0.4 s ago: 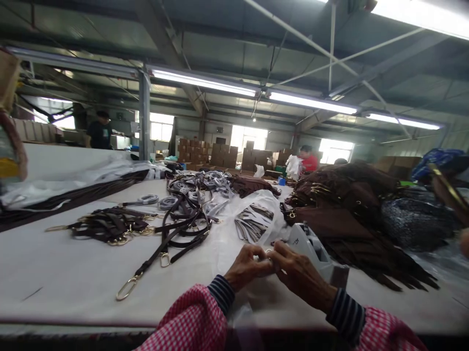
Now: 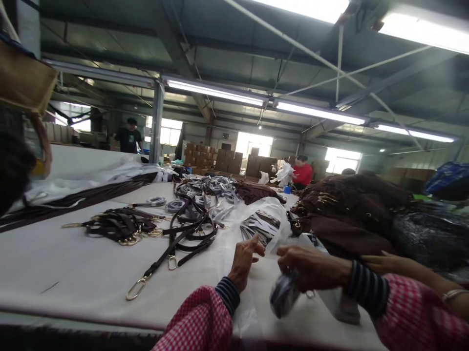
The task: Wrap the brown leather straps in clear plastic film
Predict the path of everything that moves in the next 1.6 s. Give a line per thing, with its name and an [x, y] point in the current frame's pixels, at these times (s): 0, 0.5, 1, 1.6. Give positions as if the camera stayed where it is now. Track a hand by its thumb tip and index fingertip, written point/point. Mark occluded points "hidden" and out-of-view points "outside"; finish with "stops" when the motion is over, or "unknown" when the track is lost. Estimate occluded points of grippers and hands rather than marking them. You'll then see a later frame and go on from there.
coiled strap in clear film: [284, 292] [220, 176] hidden hidden
left hand: [257, 233]/[266, 252] [231, 224]/[238, 234] [226, 231]/[232, 237] [224, 225]/[220, 221]
right hand: [294, 267]/[288, 268] [245, 244]/[247, 240] [250, 272]/[251, 275] [252, 274]/[251, 278]

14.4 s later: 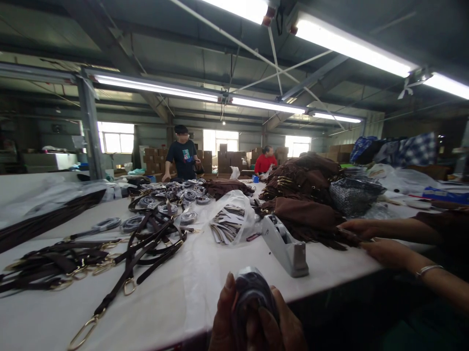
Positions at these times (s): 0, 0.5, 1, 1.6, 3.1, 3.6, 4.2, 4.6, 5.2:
coiled strap in clear film with metal clasp: [253, 297] [253, 300] [252, 298] [254, 273] [246, 266] [247, 267] [243, 267] [242, 259] [244, 263]
left hand: [235, 275]/[244, 328] [229, 274]/[247, 309] [240, 273]/[250, 287] [253, 284]/[252, 280] [246, 277]/[246, 276] [246, 279]/[243, 278] [249, 284]/[244, 277] [252, 286]/[245, 277] [248, 283]/[241, 277]

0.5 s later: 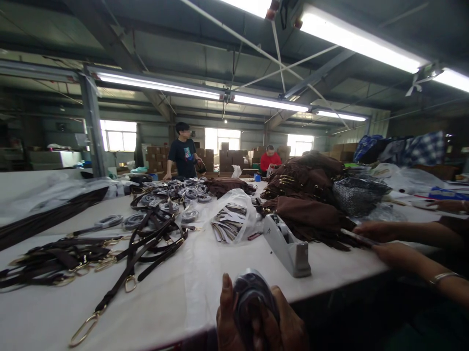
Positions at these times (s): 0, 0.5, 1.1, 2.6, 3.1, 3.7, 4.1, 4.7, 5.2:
coiled strap in clear film with metal clasp: [254, 300] [254, 299] [256, 273] [247, 265] [248, 266] [244, 266] [243, 258] [245, 262] [224, 242]
white paper band: hidden hidden hidden hidden hidden hidden hidden [226, 226] [241, 262]
left hand: [230, 274]/[248, 310] [241, 273]/[251, 288] [254, 284]/[253, 280] [247, 276]/[247, 276] [247, 279]/[244, 278] [250, 284]/[245, 277] [253, 286]/[246, 276] [250, 283]/[242, 277] [225, 235]/[224, 245]

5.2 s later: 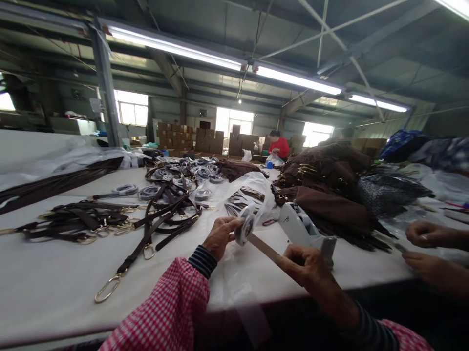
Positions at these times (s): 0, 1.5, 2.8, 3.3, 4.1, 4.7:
coiled strap in clear film with metal clasp: [245, 225] [259, 246] [255, 242] [258, 245] [263, 246] [254, 228]
white paper band: [265, 249] [261, 254] hidden [258, 253] [261, 251] [254, 229]
left hand: [247, 219]/[244, 228] [262, 258]/[260, 261] [263, 256]/[261, 252] [262, 259]/[257, 256] [263, 255]/[261, 252] [258, 230]/[252, 238]
right hand: [276, 253]/[292, 269] [264, 260]/[261, 264] [260, 250]/[258, 253] [266, 266]/[257, 256] [330, 228]/[331, 233] [333, 232]/[334, 234]

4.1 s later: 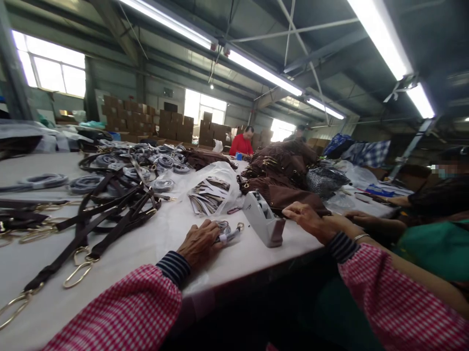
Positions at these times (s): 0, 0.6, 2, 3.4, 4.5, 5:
coiled strap in clear film with metal clasp: [224, 233] [215, 217] [215, 214] [209, 217] [204, 222] [202, 219]
white paper band: [222, 238] [216, 218] [215, 216] [211, 216] [205, 215] [204, 212]
piece of clear tape: hidden [279, 213] [218, 218] [213, 215] hidden hidden
left hand: [224, 241]/[222, 239] [219, 218]/[214, 227] [217, 217]/[213, 226] [217, 214]/[211, 226] [210, 209]/[207, 221] [207, 210]/[205, 219]
right hand: [281, 212]/[282, 216] [283, 215]/[284, 217] [217, 218]/[225, 224] [215, 219]/[213, 211] [205, 243]/[210, 210] [198, 247]/[209, 211]

